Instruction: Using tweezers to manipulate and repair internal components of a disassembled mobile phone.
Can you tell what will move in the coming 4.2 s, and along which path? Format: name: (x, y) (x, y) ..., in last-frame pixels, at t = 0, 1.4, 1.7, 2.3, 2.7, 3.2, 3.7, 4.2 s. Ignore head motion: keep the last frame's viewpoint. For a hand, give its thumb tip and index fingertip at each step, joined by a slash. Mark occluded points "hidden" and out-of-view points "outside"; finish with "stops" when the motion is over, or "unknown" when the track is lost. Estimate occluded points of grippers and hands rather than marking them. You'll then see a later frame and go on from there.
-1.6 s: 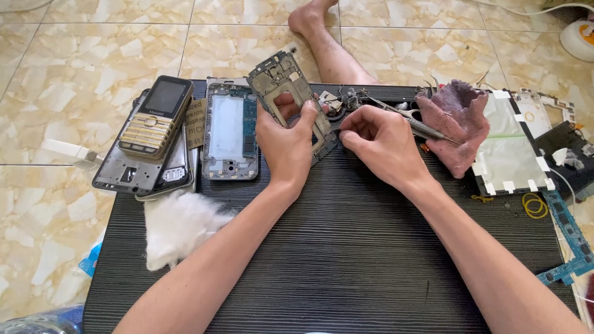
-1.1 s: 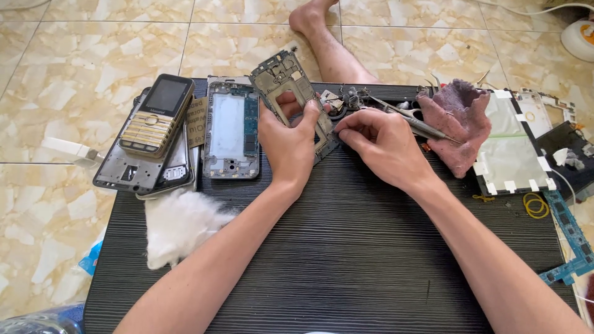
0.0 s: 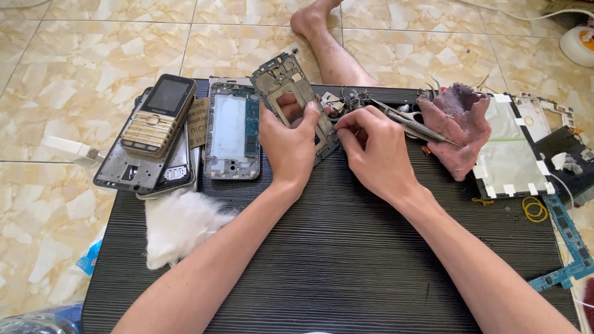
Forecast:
gray metal phone midframe: (295, 109) (313, 114) stops
left hand: (314, 104)/(294, 93) (329, 108)/(303, 90) (328, 107)/(312, 92) (330, 106)/(306, 88) (329, 107)/(309, 90) (328, 108)/(298, 85) (322, 104)/(308, 87) (322, 104)/(311, 93)
right hand: (344, 131)/(339, 130) (352, 126)/(352, 115) (348, 133)/(343, 126) (347, 135)/(335, 138) (346, 135)/(335, 138) (346, 131)/(338, 137) (348, 130)/(336, 133) (351, 130)/(340, 132)

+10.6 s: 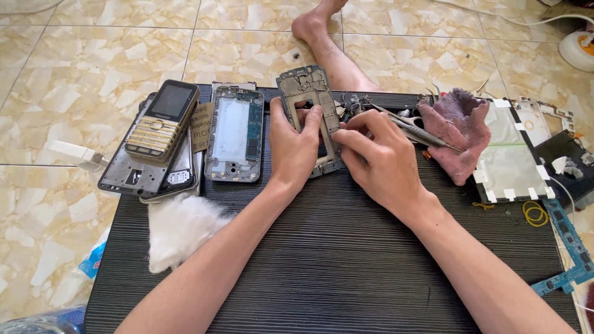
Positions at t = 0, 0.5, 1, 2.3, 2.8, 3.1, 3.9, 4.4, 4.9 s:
right hand: (344, 135)/(332, 137) (348, 138)/(333, 141) (348, 137)/(338, 137) (346, 137)/(330, 139) (347, 135)/(336, 137) (357, 130)/(344, 132) (358, 134)/(348, 127) (347, 135)/(345, 127) (348, 134)/(344, 137)

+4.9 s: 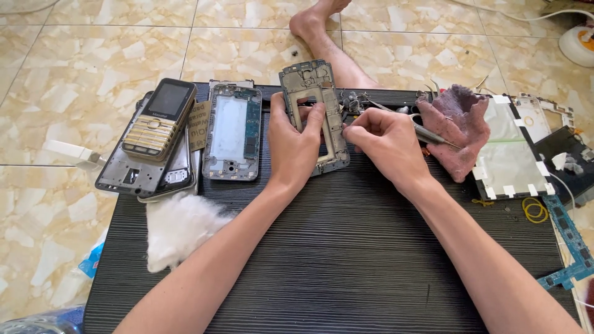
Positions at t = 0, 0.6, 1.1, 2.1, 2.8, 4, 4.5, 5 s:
left hand: (318, 103)/(302, 98) (317, 103)/(303, 99) (316, 101)/(301, 97) (338, 130)/(319, 93) (323, 114)/(313, 89) (326, 117)/(301, 86) stops
right hand: (348, 134)/(344, 136) (349, 132)/(348, 136) (354, 133)/(353, 128) (349, 134)/(349, 129) (351, 138)/(356, 124) stops

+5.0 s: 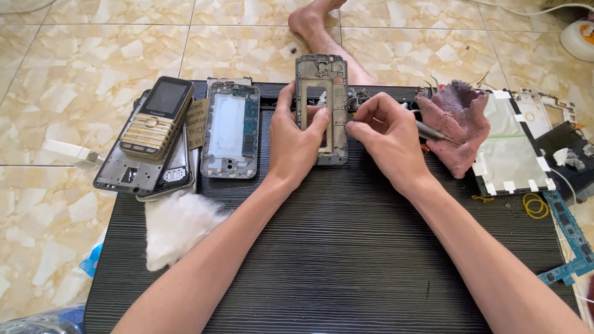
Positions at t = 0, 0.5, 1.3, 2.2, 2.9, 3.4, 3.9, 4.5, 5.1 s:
right hand: (351, 126)/(355, 119) (349, 131)/(353, 121) (353, 129)/(349, 133) (351, 129)/(348, 134) (352, 132)/(348, 136) (352, 132)/(350, 135) (347, 130)/(353, 136) (345, 141)/(350, 148) (346, 132)/(357, 140)

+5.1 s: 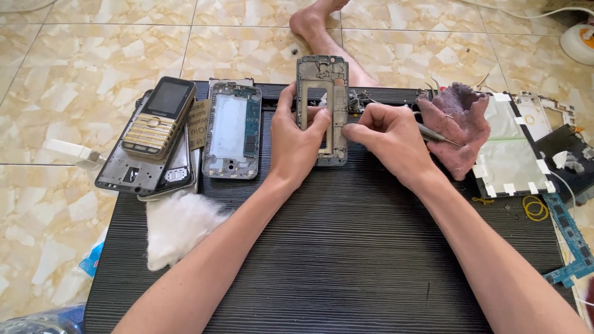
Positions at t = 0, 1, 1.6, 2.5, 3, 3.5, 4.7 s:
right hand: (348, 133)/(358, 141) (344, 144)/(349, 152) (349, 133)/(357, 142) (351, 132)/(357, 141) (353, 130)/(356, 124) (354, 125)/(353, 121) (348, 130)/(350, 123)

